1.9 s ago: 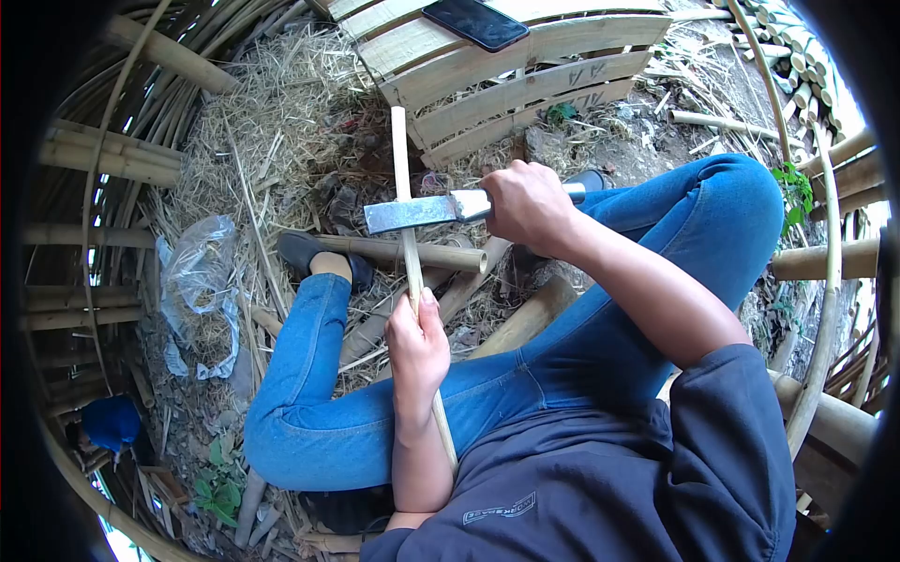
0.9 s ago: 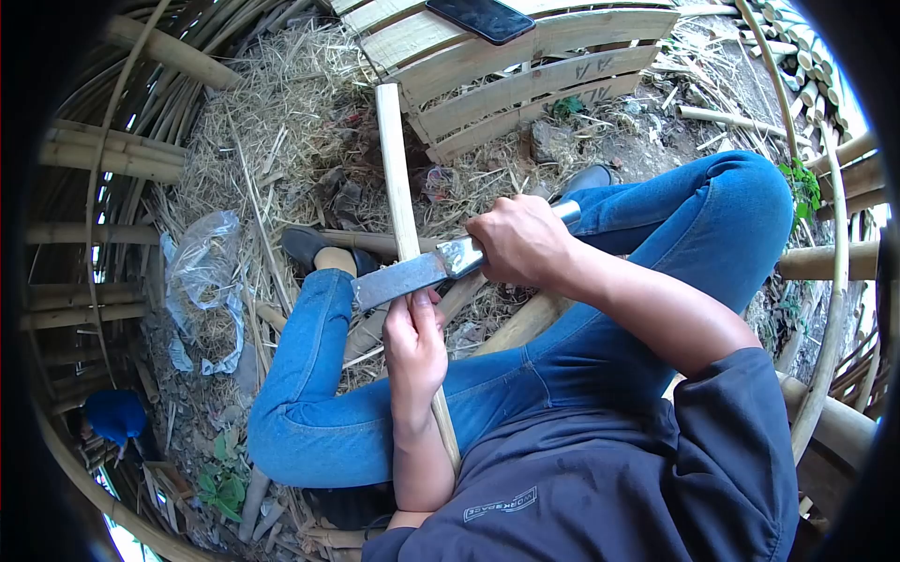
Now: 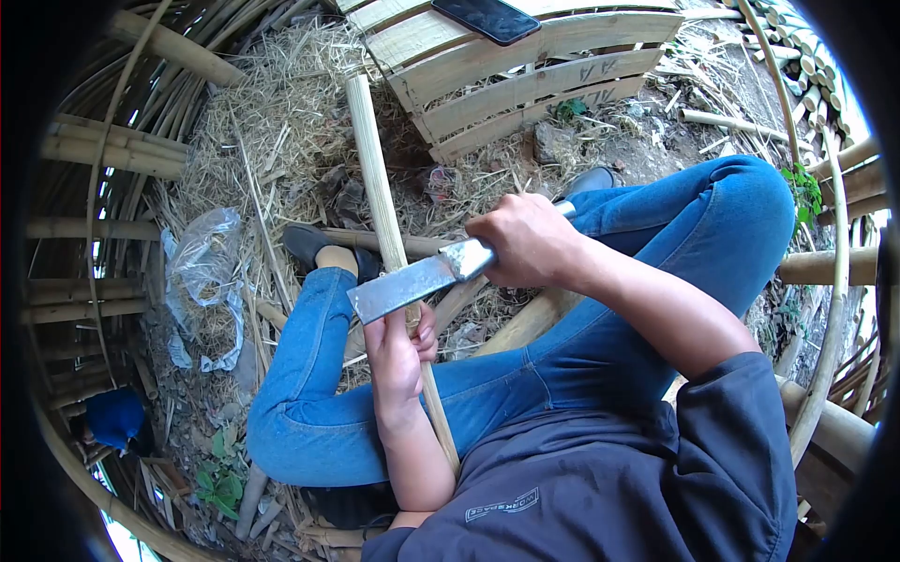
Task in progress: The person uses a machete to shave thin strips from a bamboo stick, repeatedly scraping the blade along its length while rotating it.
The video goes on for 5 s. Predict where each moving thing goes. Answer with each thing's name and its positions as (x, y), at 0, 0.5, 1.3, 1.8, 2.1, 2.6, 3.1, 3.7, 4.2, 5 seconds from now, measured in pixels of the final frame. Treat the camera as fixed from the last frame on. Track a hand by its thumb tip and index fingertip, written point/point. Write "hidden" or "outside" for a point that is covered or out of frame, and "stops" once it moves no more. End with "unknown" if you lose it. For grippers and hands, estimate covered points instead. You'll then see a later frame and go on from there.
metal machete: (453, 263) (457, 266) (459, 224) (455, 268) (462, 218) (459, 212) (451, 272) (455, 262) (460, 209) (456, 268)
pale bamboo stick: (399, 277) (406, 276) (413, 269) (409, 278) (425, 279) (410, 272) (410, 268) (417, 271) stops
left hand: (390, 287)/(416, 294) (403, 291)/(423, 303) (404, 285)/(429, 298) (405, 294)/(423, 295) (416, 291)/(438, 299) (423, 301)/(438, 293) (419, 293)/(436, 298) (429, 291)/(442, 298) (427, 289)/(442, 303) (432, 292)/(442, 291)
right hand: (492, 258)/(492, 245) (493, 257)/(494, 249) (502, 227)/(499, 214) (492, 264)/(492, 250) (499, 219)/(500, 214) (496, 225)/(489, 215) (492, 272)/(492, 261) (491, 262)/(494, 249) (502, 217)/(500, 207) (491, 266)/(492, 253)

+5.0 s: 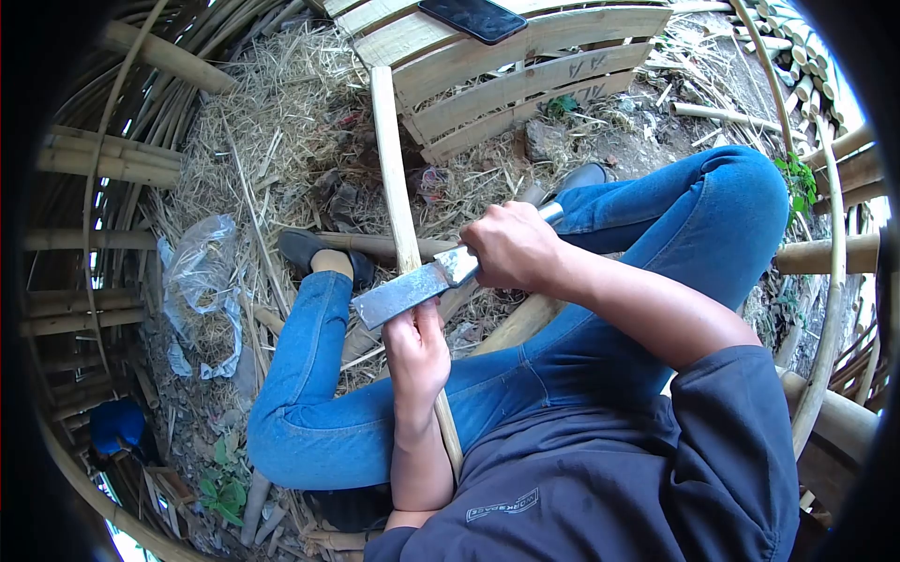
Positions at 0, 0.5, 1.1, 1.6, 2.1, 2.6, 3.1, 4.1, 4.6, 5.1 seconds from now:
metal machete: (449, 268) (451, 232) (444, 260) (455, 204) (487, 127) (448, 184) (449, 187) (453, 219) (454, 218) (488, 122)
pale bamboo stick: (411, 273) (411, 275) (404, 272) (420, 266) (415, 266) (405, 273) (415, 270) (426, 273) (424, 270) (433, 273)
left hand: (425, 293)/(435, 291) (423, 292)/(440, 305) (417, 288)/(433, 296) (435, 287)/(441, 311) (428, 285)/(443, 299) (412, 285)/(426, 285) (422, 246)/(430, 257) (407, 256)/(436, 287) (405, 258)/(435, 291) (418, 263)/(447, 293)
right hand: (483, 265)/(484, 252) (487, 234)/(486, 223) (480, 260)/(481, 245) (493, 213)/(495, 205) (494, 153)/(514, 160) (465, 212)/(482, 200) (486, 211)/(490, 202) (493, 214)/(493, 206) (491, 202)/(488, 197) (520, 138)/(523, 134)

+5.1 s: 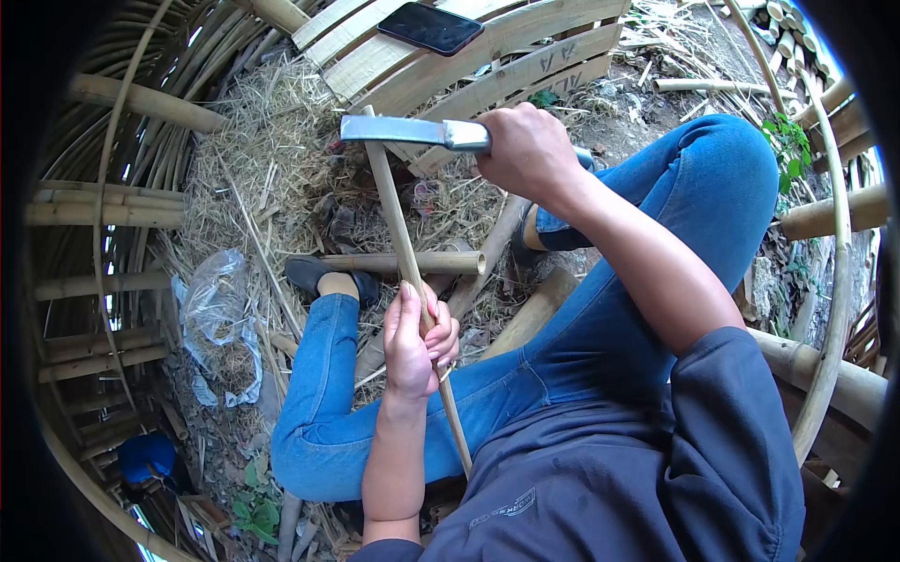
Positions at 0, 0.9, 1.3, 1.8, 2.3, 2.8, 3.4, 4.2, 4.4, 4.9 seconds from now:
metal machete: (453, 135) (437, 230) (442, 182) (465, 127) (437, 234) (446, 161) (430, 242) (439, 142) (413, 180) (413, 232)
pale bamboo stick: (415, 289) (404, 305) (426, 304) (427, 302) (420, 306) (441, 304) (402, 308) (413, 294) (400, 304) (395, 305)
left hand: (400, 282)/(430, 307) (380, 283)/(414, 311) (410, 290)/(441, 320) (409, 289)/(441, 321) (395, 288)/(426, 317) (427, 292)/(455, 324) (377, 287)/(410, 314) (398, 288)/(428, 318) (380, 283)/(410, 309) (369, 279)/(400, 302)
right hand: (486, 146)/(490, 141) (474, 222)/(474, 214) (481, 179)/(481, 176) (498, 140)/(498, 134) (475, 226)/(474, 217) (483, 155)/(486, 156) (464, 230)/(466, 224) (470, 163)/(476, 154) (442, 209)/(454, 182) (452, 248)/(469, 223)

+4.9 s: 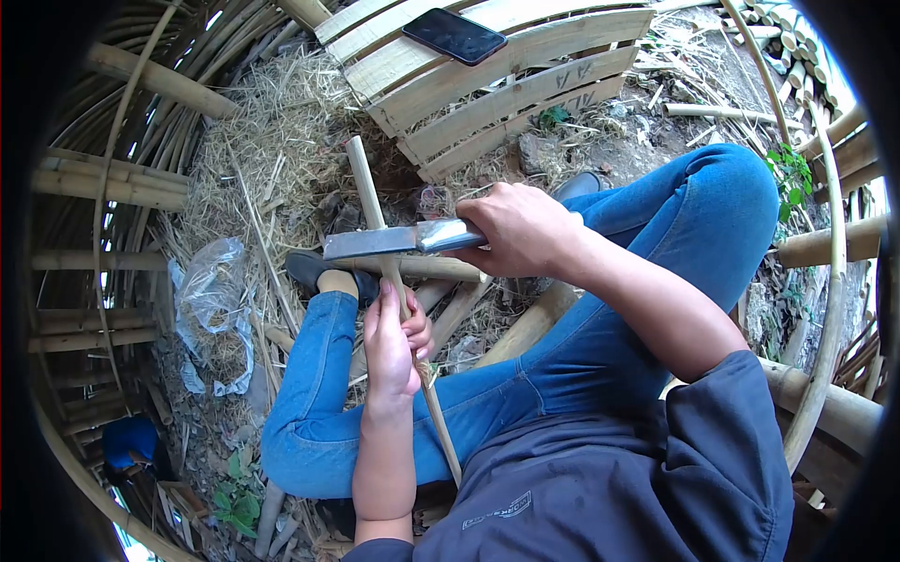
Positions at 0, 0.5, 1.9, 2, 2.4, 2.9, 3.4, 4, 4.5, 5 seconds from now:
metal machete: (426, 236) (440, 236) (429, 235) (436, 233) (437, 231) (462, 145) (434, 237) (455, 176) (434, 227) (436, 247)
pale bamboo stick: (402, 306) (410, 308) (409, 313) (408, 313) (412, 315) (425, 310) (415, 310) (422, 313) (408, 312) (414, 314)
left hand: (379, 278)/(408, 304) (397, 288)/(423, 315) (391, 284)/(418, 311) (391, 284)/(419, 313) (394, 287)/(420, 314) (413, 288)/(439, 320) (398, 282)/(424, 309) (409, 289)/(433, 319) (393, 281)/(418, 308) (400, 285)/(423, 312)
right hand: (462, 254)/(481, 232) (485, 229)/(482, 217) (463, 248)/(481, 237) (474, 242)/(484, 232) (480, 220)/(484, 216) (500, 167)/(501, 160) (476, 239)/(478, 232) (496, 184)/(496, 175) (475, 230)/(476, 223) (482, 239)/(483, 233)

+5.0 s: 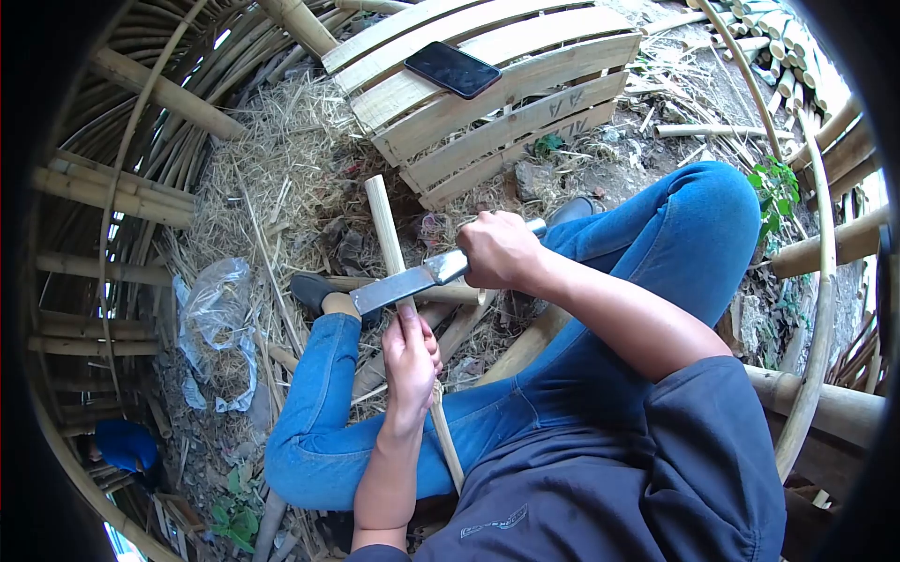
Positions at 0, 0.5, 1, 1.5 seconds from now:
metal machete: (436, 270) (452, 195) (433, 272) (456, 193)
pale bamboo stick: (415, 332) (428, 329) (417, 330) (436, 333)
left hand: (402, 304)/(423, 330) (431, 312)/(443, 327) (418, 311)/(429, 326) (437, 315)/(446, 330)
right hand: (479, 263)/(480, 257) (473, 210)/(485, 208) (473, 266)/(476, 262) (487, 206)/(492, 206)

